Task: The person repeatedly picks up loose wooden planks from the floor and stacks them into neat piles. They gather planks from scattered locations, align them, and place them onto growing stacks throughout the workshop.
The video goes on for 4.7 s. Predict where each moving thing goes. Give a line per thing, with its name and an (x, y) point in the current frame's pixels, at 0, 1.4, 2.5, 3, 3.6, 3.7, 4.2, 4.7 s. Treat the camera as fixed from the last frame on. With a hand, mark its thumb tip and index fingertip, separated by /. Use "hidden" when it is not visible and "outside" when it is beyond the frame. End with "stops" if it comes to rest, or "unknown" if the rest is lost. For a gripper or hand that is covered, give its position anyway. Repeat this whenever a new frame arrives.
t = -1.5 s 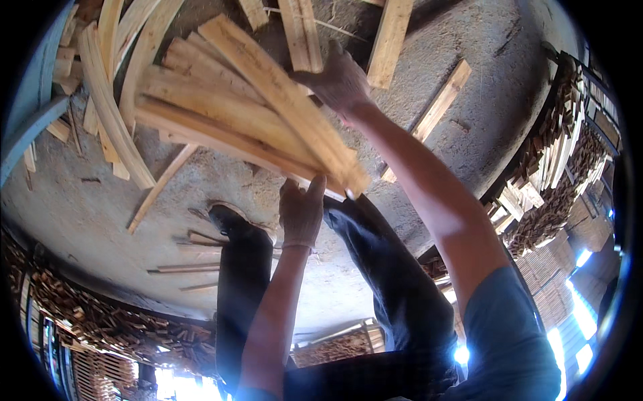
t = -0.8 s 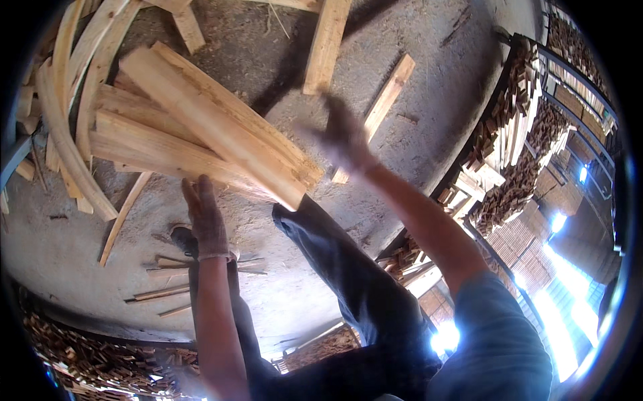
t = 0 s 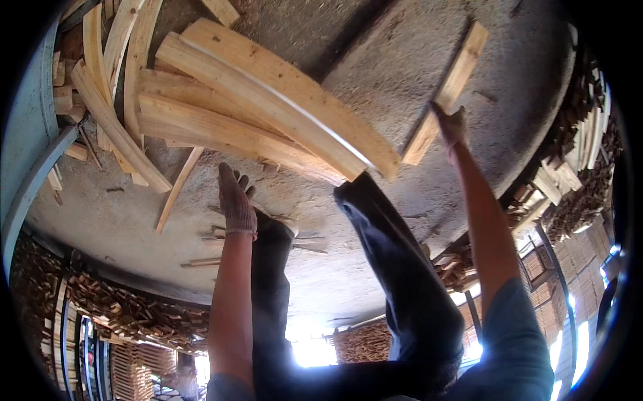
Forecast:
bundle of wide pale planks: (236, 120) (236, 120) (236, 120) (236, 120) (236, 120) (236, 120) (242, 123) (217, 190)
pale wooden plank: (448, 90) (289, 44) (289, 44) hidden hidden hidden hidden hidden
small bunch of long planks: (109, 115) (123, 121) (256, 130) (287, 81) (287, 81) (287, 81) (262, 110) (241, 154)
broad plank with dark knots: (138, 60) (138, 60) (138, 60) (138, 60) (211, 133) (218, 130) (228, 155) (204, 240)
left hand: (221, 164)/(225, 168) (146, 146)/(116, 141) (327, 213)/(270, 198) (149, 135)/(117, 118) (241, 156)/(221, 152) (237, 151)/(217, 156) (212, 159)/(234, 137) (190, 247)/(209, 211)
right hand: (431, 102)/(458, 106) (271, 109)/(299, 47) (296, 189)/(326, 159) (296, 46)/(324, 18) (285, 48)/(302, 45) (294, 47)/(304, 41) (232, 84)/(259, 71) (261, 141)/(253, 121)

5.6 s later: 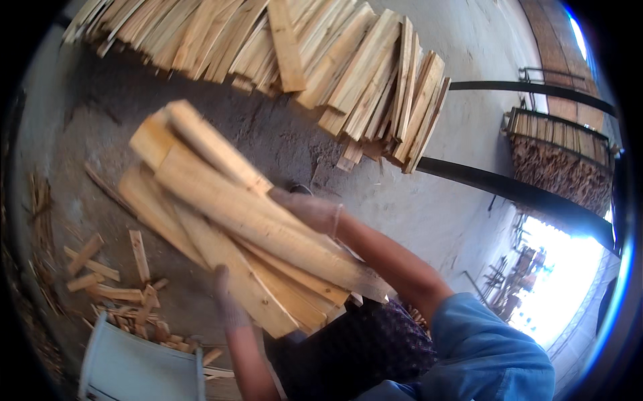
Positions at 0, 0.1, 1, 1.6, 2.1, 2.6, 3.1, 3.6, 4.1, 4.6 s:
bundle of wide pale planks: (246, 221) (274, 165) (310, 26) stops
small bunch of long planks: (261, 219) (279, 173) hidden hidden hidden hidden hidden hidden hidden hidden
broad plank with dark knots: (226, 261) (232, 209) hidden hidden hidden hidden hidden hidden hidden hidden
flat tan knotty plank: (286, 45) (286, 45) (286, 45) outside (268, 9) (251, 32) (251, 32) (251, 32) (251, 32) hidden
left hand: (222, 265)/(229, 254) (228, 208)/(230, 203) (275, 29)/(256, 36) (280, 26)/(267, 23) (264, 35)/(248, 17) (194, 49)/(172, 22) (215, 85)/(194, 63) (297, 106)/(305, 124) (280, 159)/(270, 164) (226, 321)/(226, 321)
right hand: (270, 188)/(260, 207) (306, 140)/(290, 170) (330, 68)/(373, 75) (331, 66)/(374, 73) (337, 56)/(361, 51) (349, 109)/(368, 117) (347, 121)/(347, 142) (392, 118)/(406, 124) (395, 166)/(404, 158) (308, 245)/(305, 220)

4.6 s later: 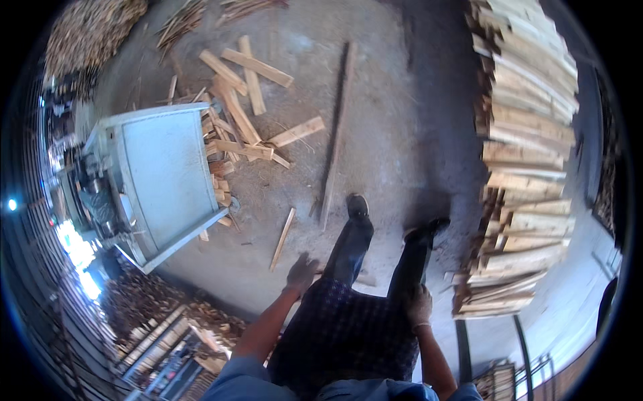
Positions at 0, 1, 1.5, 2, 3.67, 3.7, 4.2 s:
left hand: (317, 260)/(307, 253) (362, 331)/(363, 324) (319, 293)/(322, 290) (362, 232)/(363, 231) outside outside (248, 17)/(261, 20)
right hand: (406, 292)/(418, 281) (453, 254)/(463, 238) (446, 202)/(456, 194) (475, 24)/(480, 27) (184, 0)/(185, 3) (186, 1)/(186, 5) (239, 45)/(231, 66)

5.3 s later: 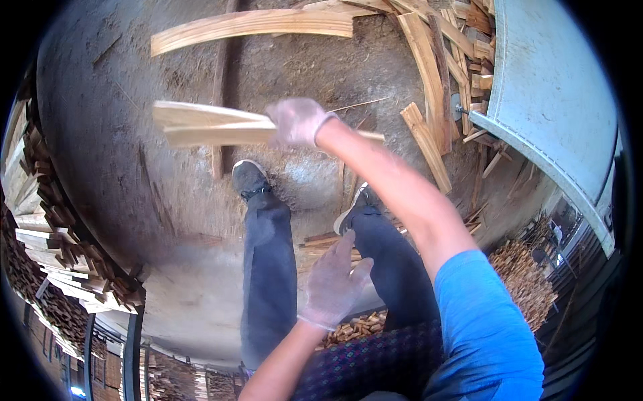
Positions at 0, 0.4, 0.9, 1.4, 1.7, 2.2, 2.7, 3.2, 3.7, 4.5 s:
pair of pale planks: (251, 125) (258, 102) stops
wide plank with reddish grain: (251, 22) (236, 26) (258, 84) stops
long pinkish plank: (427, 75) (427, 75) (427, 75) (411, 69) (297, 97) (323, 106) stops
yellowish grained plank: (427, 145) (427, 145) (427, 145) (427, 145) (427, 145) (427, 145) (427, 145) (427, 145) (409, 136) (260, 100)
thin dark wood strips: hidden hidden hidden hidden (410, 97) (410, 97) (400, 93) (402, 202) (406, 238) (406, 238)
left hand: (370, 264)/(348, 236) (374, 268)/(350, 230) (368, 270)/(350, 233) (377, 278)/(353, 239) (378, 270)/(359, 236) (381, 268)/(359, 236) (388, 265)/(372, 232) (386, 266)/(372, 238) (395, 268)/(377, 237) (365, 226)/(341, 205)
right hand: (277, 141)/(280, 126) (290, 36)/(294, 10) (352, 86)/(369, 65) (416, 87)/(424, 79) (323, 132)/(335, 108) (374, 91)/(395, 94) (415, 107)/(417, 96) (431, 227)/(435, 214) (410, 154)/(419, 141) (409, 131)/(418, 104)

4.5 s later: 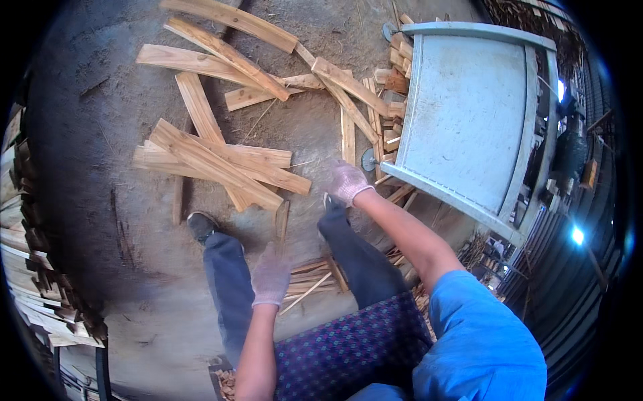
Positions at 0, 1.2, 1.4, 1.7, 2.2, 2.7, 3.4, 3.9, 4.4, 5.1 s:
rough mottled yellow plank: hidden (253, 131) (253, 131) (251, 133) (214, 154) (172, 152) stops
smooth tan plank: (352, 86) (255, 176) (254, 175) (254, 175) (246, 178) (265, 170) stops
pair of narrow orange and pale slats: (226, 56) (226, 56) (226, 56) hidden hidden hidden (321, 89) (314, 149) (221, 241) (213, 263)
flat pale plank: (348, 130) (348, 130) (348, 130) (348, 130) (348, 130) (348, 130) (348, 130) (348, 130) (348, 130) (337, 144)
left hand: (293, 258)/(274, 244) (304, 247)/(282, 233) (299, 250)/(277, 233) (307, 252)/(287, 233) (233, 181)/(230, 197) (192, 181)/(182, 190) (286, 183)/(263, 165) (342, 186)/(321, 180) (203, 229)/(201, 222) (209, 260)/(210, 256)
right hand: (324, 186)/(332, 164) (271, 179)/(275, 165) (318, 130)/(323, 116) (274, 125)/(274, 109) (247, 168)/(246, 148) (219, 87)/(230, 63) (336, 118)/(350, 108) (354, 185)/(360, 171) (342, 145)/(353, 144) (339, 154)/(351, 151)

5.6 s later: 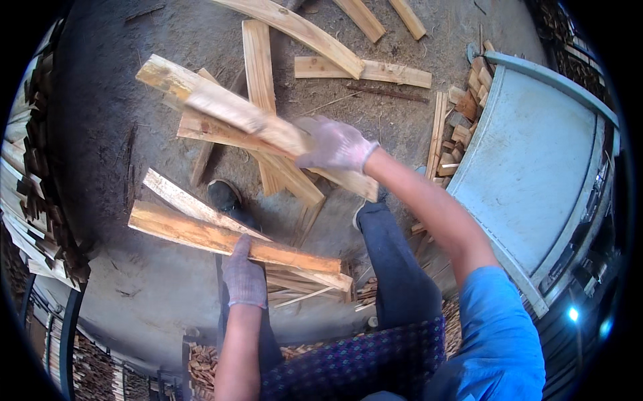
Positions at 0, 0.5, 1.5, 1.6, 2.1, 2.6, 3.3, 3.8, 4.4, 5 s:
wide plank with reddish grain: (261, 88) (261, 88) (261, 88) (261, 88) (261, 88) (261, 88) (261, 88) (238, 81) (212, 73) (139, 122)
rough mottled yellow plank: (201, 90) (201, 90) (201, 90) (201, 90) (201, 90) (201, 90) (201, 90) (201, 90) (214, 126) (116, 256)
pair of narrow orange and pale slats: (231, 237) (231, 236) (237, 233) (235, 235) (127, 286) (210, 241) stops
flat pale plank: (281, 135) (248, 138) (248, 138) (248, 138) (248, 138) (248, 138) (248, 138) (248, 138) (244, 147) (228, 291)
pair of broad tan planks: (327, 52) (325, 78) (306, 93) (270, 90) (295, 82) (295, 82) (295, 82) (295, 82) hidden hidden
thick tan plank: (360, 18) (360, 18) (360, 18) (360, 18) (360, 18) (344, 5) (265, 71) (265, 71) hidden hidden
long light plank: (408, 18) (408, 18) (408, 18) (408, 18) (408, 18) (408, 18) (398, 1) (291, 55) (244, 110) (187, 236)
left hand: (242, 237)/(244, 231) (251, 249)/(250, 235) (256, 243)/(255, 231) (253, 243)/(252, 233) (128, 283)/(132, 273) (220, 278)/(203, 280) (250, 168)/(249, 167) (216, 171)/(233, 161) (240, 171)/(254, 157) (233, 261)/(257, 221)
right hand: (301, 152)/(311, 124) (307, 77)/(325, 68) (295, 104)/(312, 78) (268, 111)/(284, 79) (352, 191)/(363, 165) (334, 2)/outside (383, 3)/outside (315, 80)/(318, 72) (279, 141)/(280, 134) (291, 263)/(283, 213)

